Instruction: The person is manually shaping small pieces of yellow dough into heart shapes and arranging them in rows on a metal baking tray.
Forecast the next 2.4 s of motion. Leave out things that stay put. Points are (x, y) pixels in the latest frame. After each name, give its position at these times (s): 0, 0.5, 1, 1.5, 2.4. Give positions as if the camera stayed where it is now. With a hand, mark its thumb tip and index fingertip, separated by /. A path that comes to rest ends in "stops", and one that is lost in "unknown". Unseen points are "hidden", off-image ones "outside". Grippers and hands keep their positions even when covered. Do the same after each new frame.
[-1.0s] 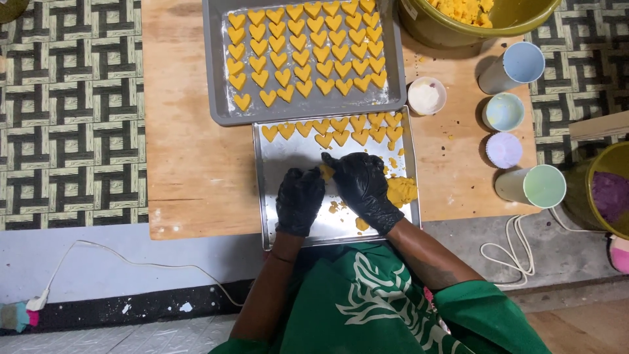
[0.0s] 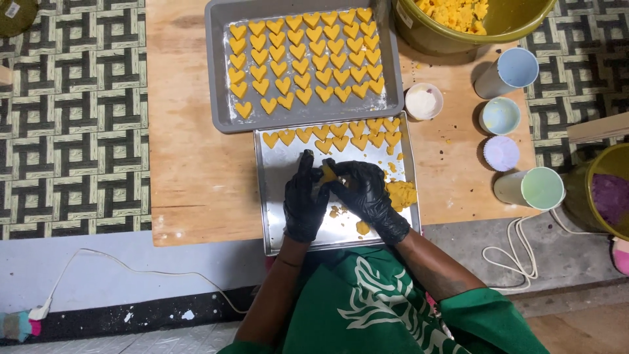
left hand: (331, 179)/(321, 167) (343, 181)/(339, 159) (342, 182)/(335, 166) (341, 182)/(337, 167) (341, 186)/(334, 172)
right hand: (326, 183)/(332, 170) (338, 182)/(339, 168) (333, 183)/(336, 171) (332, 178)/(335, 169) (340, 176)/(340, 168)

